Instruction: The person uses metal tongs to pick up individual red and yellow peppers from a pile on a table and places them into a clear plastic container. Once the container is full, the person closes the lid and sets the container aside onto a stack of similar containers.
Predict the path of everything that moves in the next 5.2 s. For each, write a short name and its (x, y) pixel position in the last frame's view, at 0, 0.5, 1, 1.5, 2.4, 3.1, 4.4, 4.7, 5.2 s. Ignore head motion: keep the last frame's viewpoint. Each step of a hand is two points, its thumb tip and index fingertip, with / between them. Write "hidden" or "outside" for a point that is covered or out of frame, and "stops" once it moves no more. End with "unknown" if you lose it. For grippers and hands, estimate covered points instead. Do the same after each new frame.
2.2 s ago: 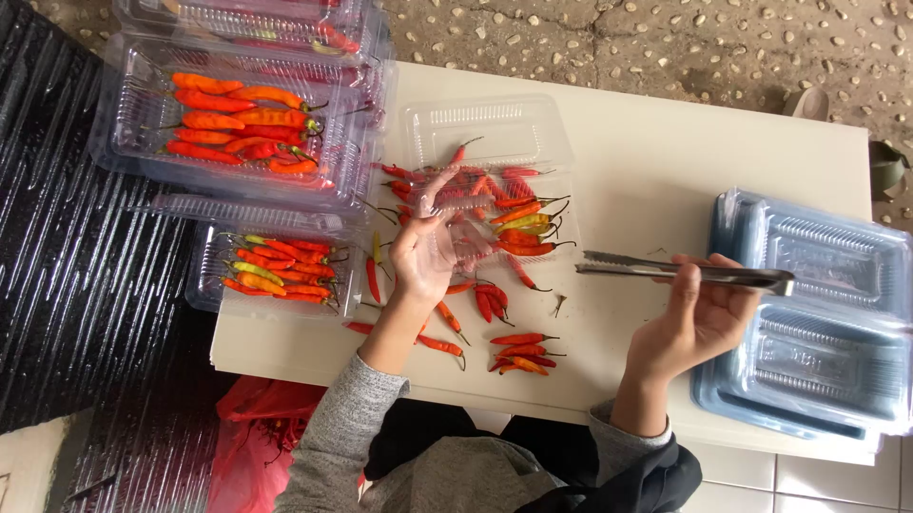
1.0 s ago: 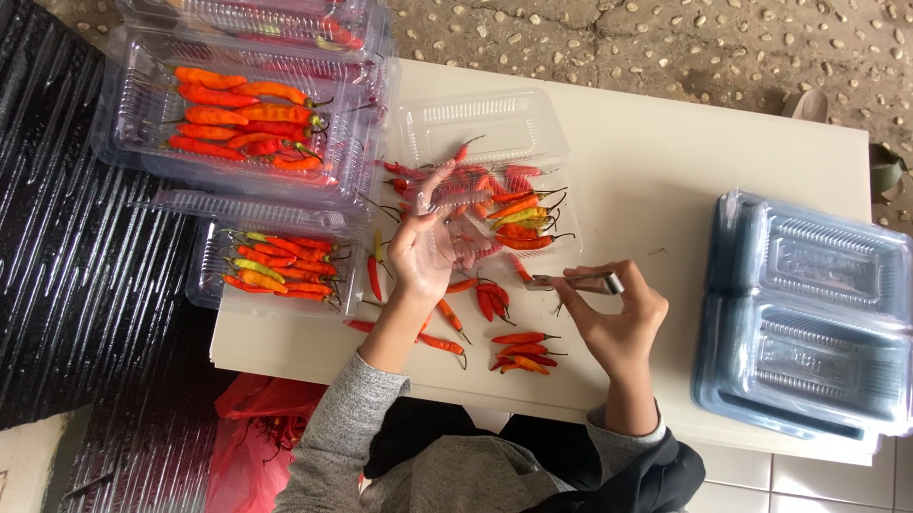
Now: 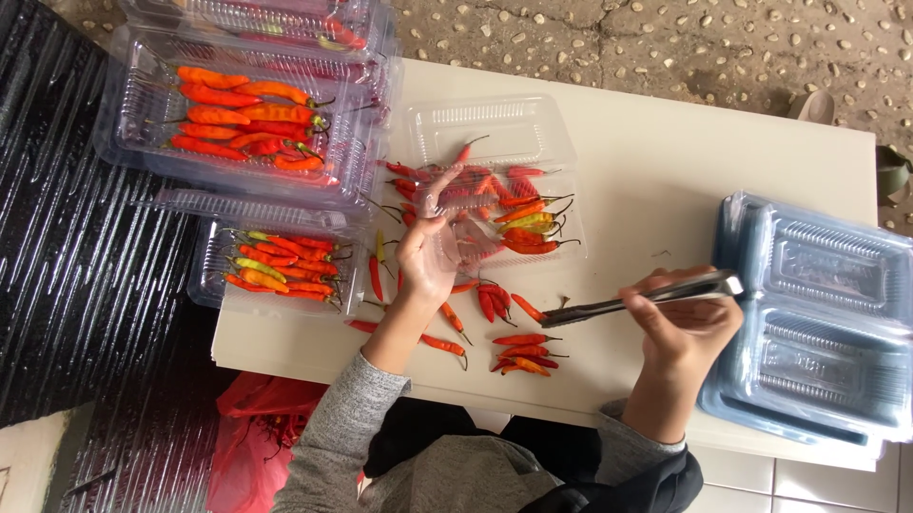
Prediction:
metal tongs: (645, 299) (674, 290) (607, 308) (585, 297) (587, 288) (594, 287) (587, 286) (584, 284) (591, 281)
clear plastic clamshell container: (494, 185) (515, 197) (535, 212) (540, 217) (534, 214) (534, 212) (543, 221) stops
orange-red chili pepper: (528, 308) (548, 270) (509, 275) (499, 269) (500, 267) (504, 282) (513, 255) (511, 246) (509, 240)
left hand: (442, 215)/(456, 162) (459, 229)/(478, 179) (472, 235)/(496, 185) (476, 239)/(505, 191) (474, 245)/(500, 190) (478, 245)/(500, 189) (477, 241)/(512, 192) (483, 249)/(516, 202) (481, 240)/(514, 194)
right hand: (624, 296)/(662, 291) (670, 293)/(698, 294) (580, 301)/(595, 325) (560, 294)/(573, 307) (559, 280)/(607, 286) (569, 281)/(607, 279) (563, 281)/(593, 286) (562, 277)/(591, 282) (566, 278)/(600, 283)

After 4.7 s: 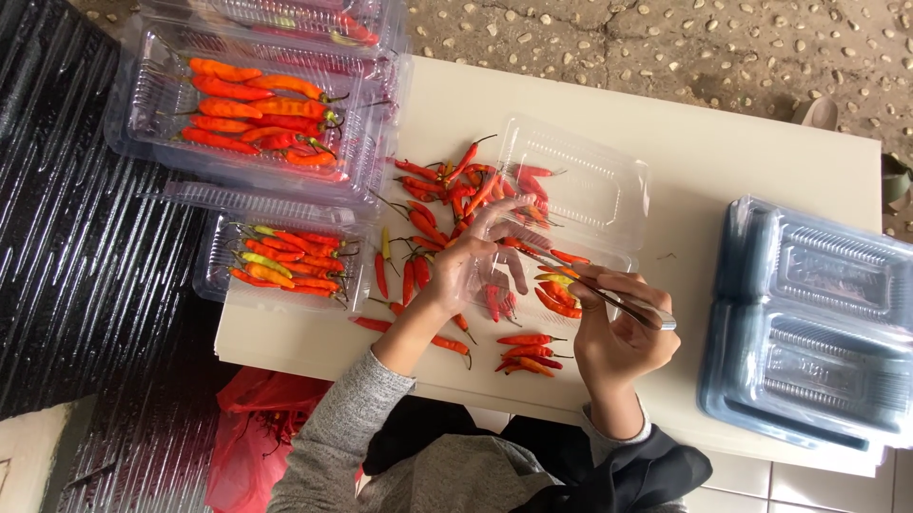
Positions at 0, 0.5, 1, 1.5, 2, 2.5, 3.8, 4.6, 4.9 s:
metal tongs: (596, 286) (603, 283) (653, 275) (705, 278) (733, 279) (703, 262) (618, 260) stops
clear plastic clamshell container: (559, 225) (555, 222) (536, 204) (522, 192) (519, 184) (520, 183) (505, 179) stops
orange-red chili pepper: (522, 247) (521, 241) (508, 225) (497, 214) (494, 213) (493, 213) (480, 207) stops
left hand: (494, 249)/(527, 202) (492, 240)/(524, 195) (477, 230)/(504, 181) (466, 223)/(488, 175) (464, 223)/(488, 171) (460, 219)/(479, 163) (443, 214)/(462, 170) (444, 212)/(467, 174) (444, 211)/(469, 178)
right hand: (573, 279)/(603, 284) (578, 280)/(612, 285) (643, 272)/(683, 274) (710, 269)/(739, 275) (746, 274)/(770, 281) (707, 252)/(732, 255) (590, 254)/(614, 256) stops

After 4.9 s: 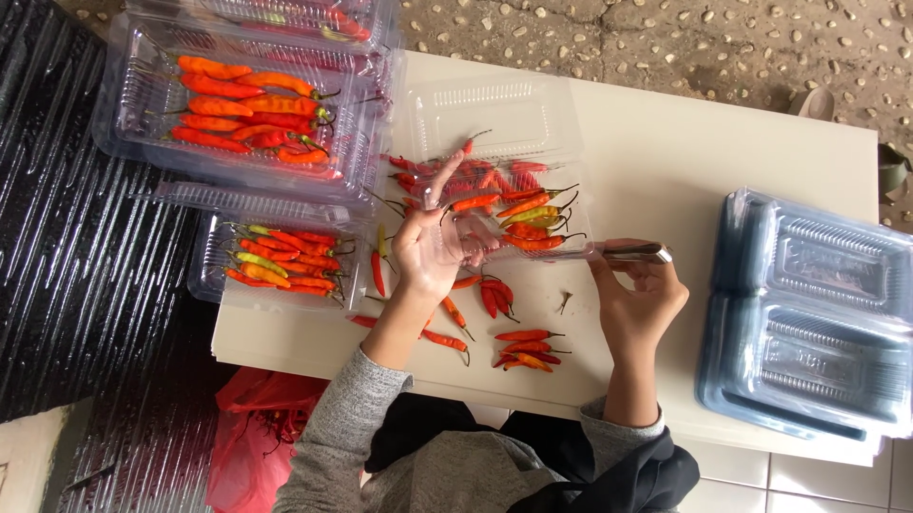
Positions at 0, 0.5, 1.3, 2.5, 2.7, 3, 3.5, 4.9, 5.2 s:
metal tongs: (611, 254) (663, 253) (676, 288) (606, 281) (604, 283) (601, 283) (618, 286) (708, 260) (674, 252)
clear plastic clamshell container: (499, 174) (498, 173) (520, 188) (548, 206) (546, 206) (549, 208) (545, 200) (513, 174) (507, 169)
orange-red chili pepper: (474, 202) (473, 202) (495, 215) (515, 230) (515, 229) (516, 230) (512, 225) (488, 205) (484, 201)
red chili pepper: hidden (571, 225) (581, 227) (512, 240) (511, 239) (512, 239) (515, 234) (493, 213) (491, 208)
left hand: (437, 206)/(462, 173) (438, 202)/(462, 166) (467, 227)/(483, 171) (482, 242)/(507, 182) (480, 242)/(507, 185) (482, 241)/(509, 189) (483, 241)/(505, 177) (457, 212)/(471, 155) (453, 216)/(465, 154)
right hand: (589, 250)/(611, 243) (647, 239)/(680, 247) (670, 279)/(710, 296) (587, 275)/(616, 285) (576, 276)/(608, 288) (575, 276)/(603, 288) (589, 279)/(627, 286) (718, 257)/(742, 262) (672, 243)/(701, 250)

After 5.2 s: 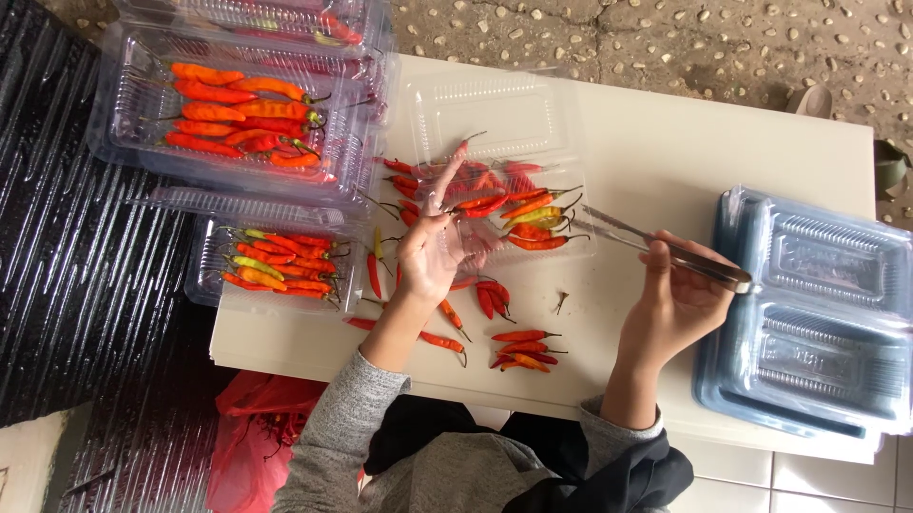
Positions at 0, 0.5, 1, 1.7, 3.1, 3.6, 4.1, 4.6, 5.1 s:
metal tongs: (666, 251) (629, 248) (614, 248) (620, 244) (654, 253) (617, 251) (638, 258) (610, 250) (610, 250)
clear plastic clamshell container: (499, 171) (492, 168) (481, 167) (481, 167) (482, 169) (484, 170) stops
right hand: (664, 242)/(693, 249) (610, 239)/(639, 247) (592, 243)/(619, 246) (603, 239)/(628, 238) (638, 241)/(664, 255) (598, 243)/(623, 246) (624, 248)/(647, 254) (592, 244)/(617, 243) (593, 244)/(615, 245)

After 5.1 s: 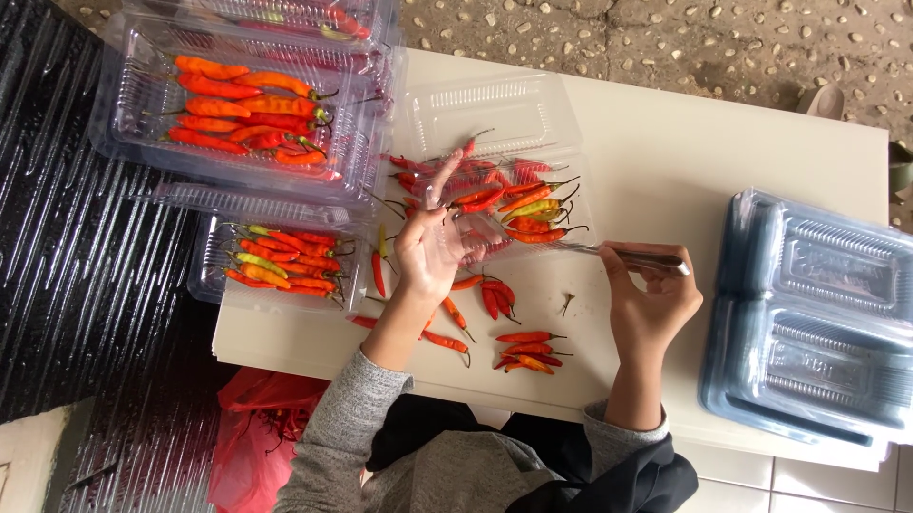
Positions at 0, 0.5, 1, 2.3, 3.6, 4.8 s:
metal tongs: (621, 255) (668, 259) (736, 287) (650, 282) (637, 290) (652, 283)
clear plastic clamshell container: (498, 171) (491, 171) (510, 182) (540, 200) stops
orange-red chili pepper: (475, 195) (474, 196) (488, 205) (511, 223) stops
red chili pepper: (482, 204) (481, 203) (492, 213) (515, 231) stops
small orange chili pepper: hidden (573, 226) (631, 216) (552, 230) (541, 233) (544, 230)
left hand: (443, 212)/(456, 156) (445, 211)/(458, 154) (460, 217)/(475, 162) (483, 232)/(506, 176) stops
right hand: (603, 248)/(626, 250) (657, 246)/(685, 256) (747, 283)/(789, 311) (633, 269)/(677, 295) (622, 277)/(660, 306) (637, 274)/(684, 300)

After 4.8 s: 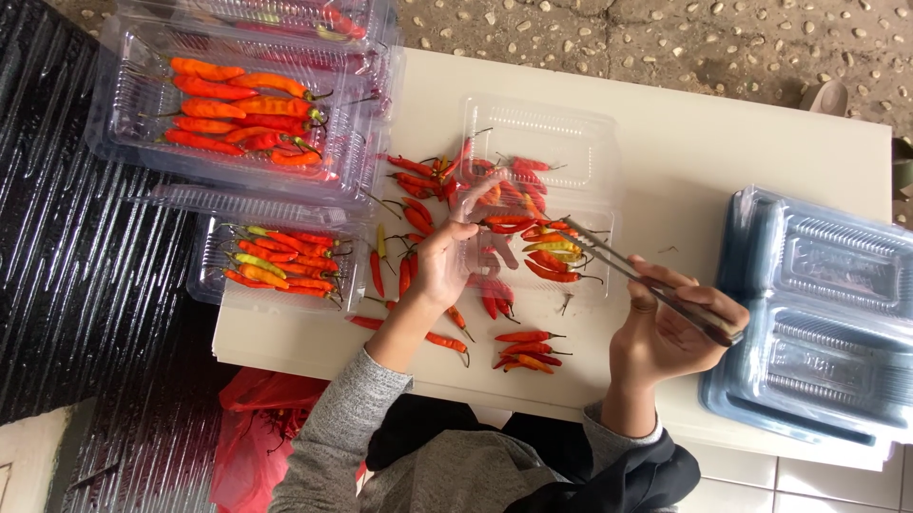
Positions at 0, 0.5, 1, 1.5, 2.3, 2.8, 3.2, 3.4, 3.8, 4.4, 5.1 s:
metal tongs: (651, 282) (678, 284) (669, 303) (598, 311) (523, 281) (544, 287) (544, 281) (551, 281) (575, 302) (668, 361) (578, 286)
clear plastic clamshell container: (534, 198) (503, 179) (500, 175) (496, 171) (495, 171) (492, 175) (496, 174) (498, 173) (499, 174) (516, 183) (540, 197)
orange-red chili pepper: (505, 219) (482, 203) (478, 198) (474, 195) (472, 197) (469, 197) (473, 196) (474, 196) (475, 197) (492, 207) (511, 222)
red chili pepper: (509, 228) (487, 210) (484, 205) (480, 202) (477, 204) (475, 204) (479, 203) (479, 203) (480, 204) (497, 214) (517, 231)
small orange chili pepper: (542, 229) (521, 207) (517, 202) (514, 197) (512, 199) (509, 200) (513, 199) (514, 199) (515, 200) (530, 212) (547, 233)
dark red chili pepper: hidden hidden hidden hidden (505, 258) (505, 258) (513, 259) (519, 264) (524, 273) (564, 301) (509, 247)
left hand: (478, 230)/(500, 178) (451, 212)/(467, 160) (445, 210)/(462, 158) (442, 201)/(460, 158) (444, 206)/(452, 155) (442, 213)/(454, 149) (441, 217)/(456, 160) (441, 217)/(457, 160) (444, 214)/(459, 158) (461, 220)/(478, 164) (476, 228)/(499, 177)
right hand: (635, 274)/(683, 300) (678, 285)/(753, 293) (675, 300)/(720, 310) (580, 300)/(628, 324) (508, 271)/(536, 294) (525, 271)/(557, 287) (535, 269)/(559, 284) (538, 270)/(565, 285) (558, 289)/(587, 305) (644, 350)/(706, 375) (553, 279)/(592, 294)

